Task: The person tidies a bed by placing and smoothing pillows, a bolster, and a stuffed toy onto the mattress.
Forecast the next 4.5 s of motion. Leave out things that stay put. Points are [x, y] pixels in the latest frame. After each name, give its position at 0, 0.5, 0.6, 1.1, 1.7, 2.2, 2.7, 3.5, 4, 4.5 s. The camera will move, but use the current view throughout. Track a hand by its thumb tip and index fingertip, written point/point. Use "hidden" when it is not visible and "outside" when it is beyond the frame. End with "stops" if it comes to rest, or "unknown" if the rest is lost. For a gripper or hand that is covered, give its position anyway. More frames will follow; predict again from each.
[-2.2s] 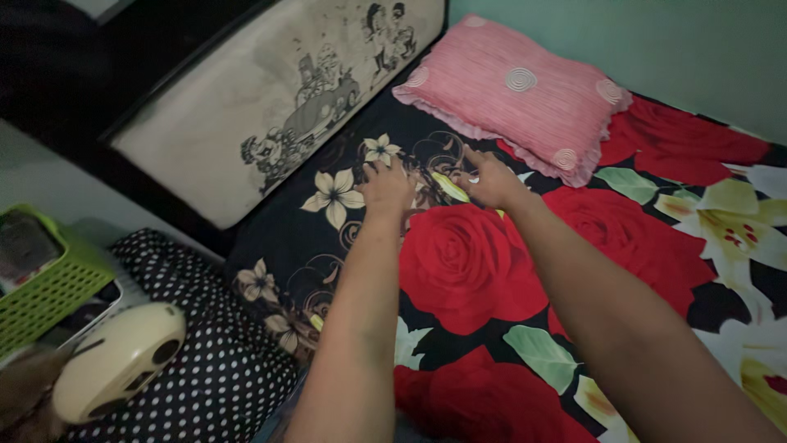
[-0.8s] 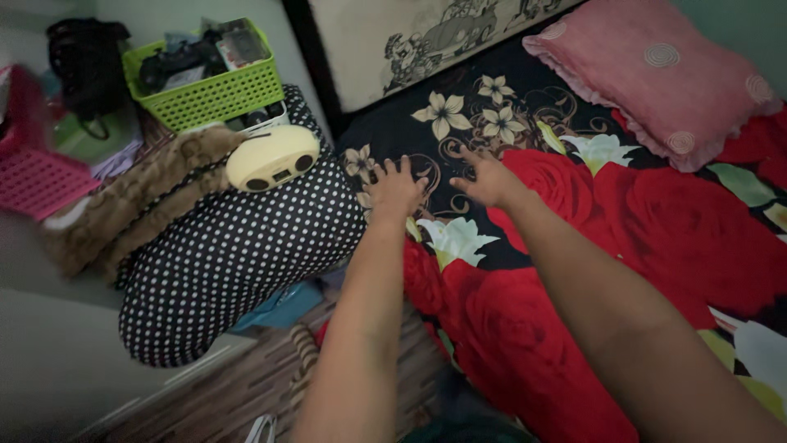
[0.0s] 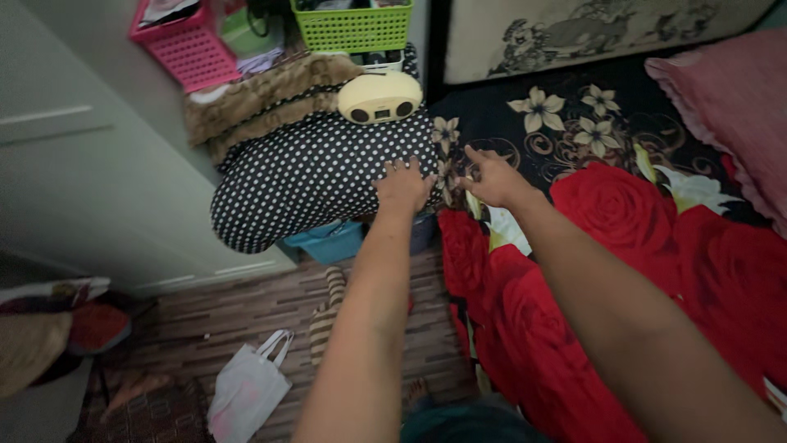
brown rectangle-patterned pillow: [154, 416] [154, 416] [154, 416] [154, 416] [154, 416] [154, 416] [154, 416] [154, 416] outside outside
left hand: [434, 178]/[412, 159] [406, 224]/[376, 206] [395, 234]/[363, 218] [295, 304]/[262, 299] outside outside outside outside outside outside
right hand: [457, 183]/[470, 145] [426, 216]/[428, 178] [414, 225]/[414, 186] [314, 285]/[305, 244] [186, 422]/[166, 381] outside outside outside outside outside/[153, 442]

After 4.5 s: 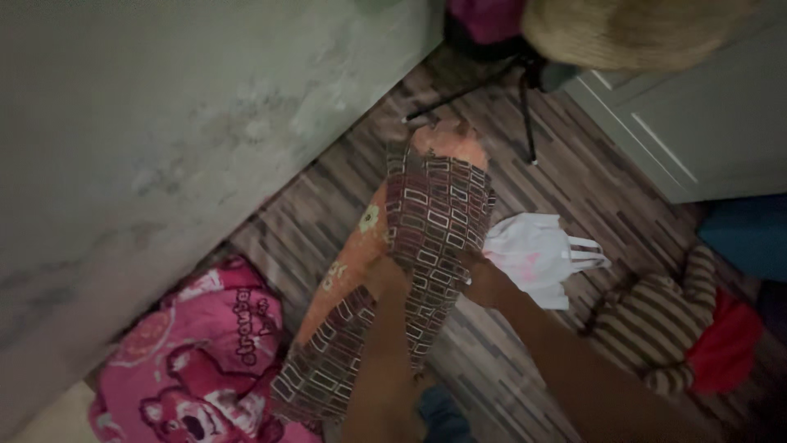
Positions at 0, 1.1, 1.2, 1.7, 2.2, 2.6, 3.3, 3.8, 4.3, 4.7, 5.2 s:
brown rectangle-patterned pillow: [412, 271] outside outside outside outside outside outside outside outside outside outside
right hand: [455, 282]/[450, 247] outside outside unknown

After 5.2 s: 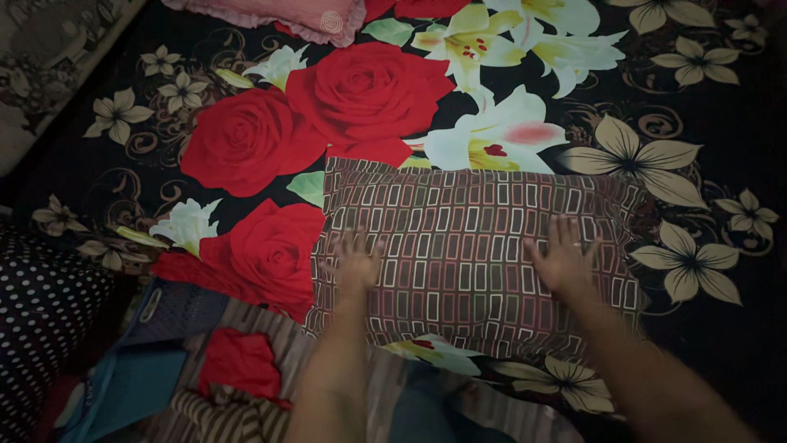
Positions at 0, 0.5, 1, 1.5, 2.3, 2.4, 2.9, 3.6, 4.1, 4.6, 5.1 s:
brown rectangle-patterned pillow: [477, 258] [471, 237] [467, 234] [468, 68] outside outside outside outside outside stops
left hand: [387, 243]/[367, 224] [438, 222]/[417, 198] [358, 219]/[336, 235] [351, 45]/[336, 50] outside outside outside outside outside [430, 10]/outside [380, 67]/[341, 32]
right hand: [522, 241]/[550, 211] [495, 218]/[512, 183] [559, 200]/[590, 213] [582, 21]/[607, 23] outside outside outside outside outside [496, 15]/outside [432, 56]/[438, 10]

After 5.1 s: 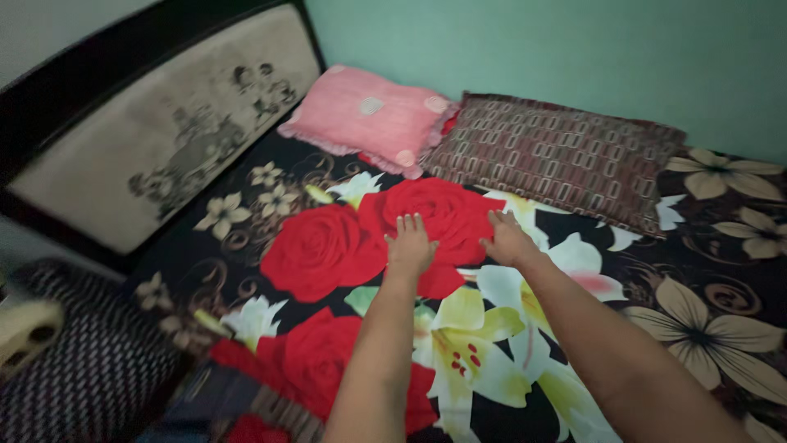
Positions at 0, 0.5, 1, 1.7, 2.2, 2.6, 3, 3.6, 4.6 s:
left hand: [437, 244]/[414, 213] [371, 315]/[343, 283] [296, 431]/[268, 398] outside outside outside outside outside outside
right hand: [482, 243]/[492, 211] [423, 307]/[428, 269] [349, 405]/[347, 360] outside outside outside outside outside outside

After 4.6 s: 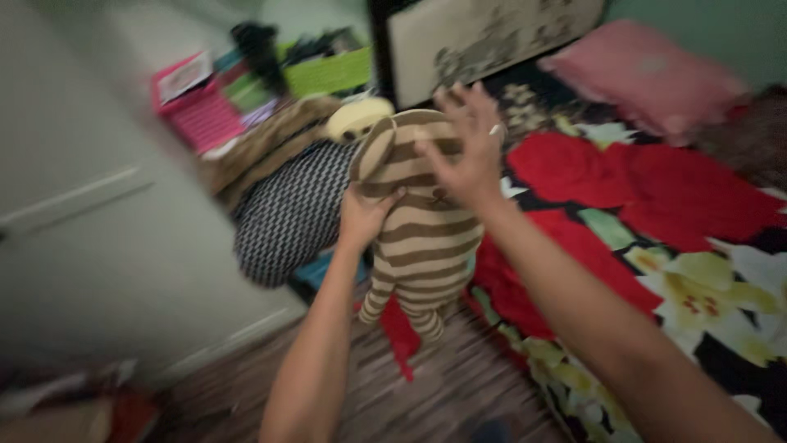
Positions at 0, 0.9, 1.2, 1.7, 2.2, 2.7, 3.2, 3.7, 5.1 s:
striped stuffed bear: [421, 221] [605, 181] [619, 153] [587, 118] [588, 95] [567, 42] [530, 75] [516, 79] [523, 97]
left hand: [404, 192]/[389, 172] [630, 77]/[618, 82] [617, 81]/[606, 78] [574, 57]/[564, 61] [557, 40]/[556, 38] [536, 8]/[536, 6] [510, 41]/[504, 38] [509, 46]/[490, 50] [512, 62]/[499, 68]
right hand: [425, 144]/[444, 99] [700, 107]/[698, 109] [717, 67]/[718, 70] [664, 33]/[660, 46] [662, 1]/[658, 14] outside outside [542, 2]/outside [563, 40]/[568, 32]

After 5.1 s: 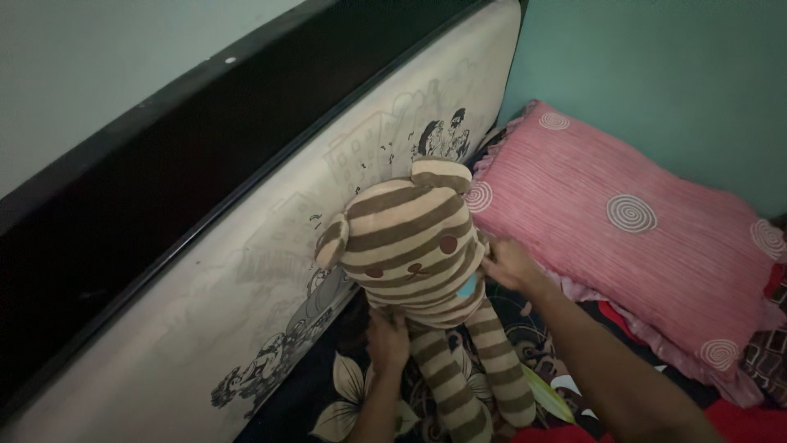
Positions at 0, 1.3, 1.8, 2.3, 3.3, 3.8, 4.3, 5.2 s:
striped stuffed bear: [421, 277] [433, 282] [428, 307] stops
left hand: [399, 309]/[377, 308] [445, 411]/[400, 372] outside outside outside outside outside unknown
right hand: [475, 258]/[476, 230] [479, 415]/[481, 366] outside outside outside outside outside unknown

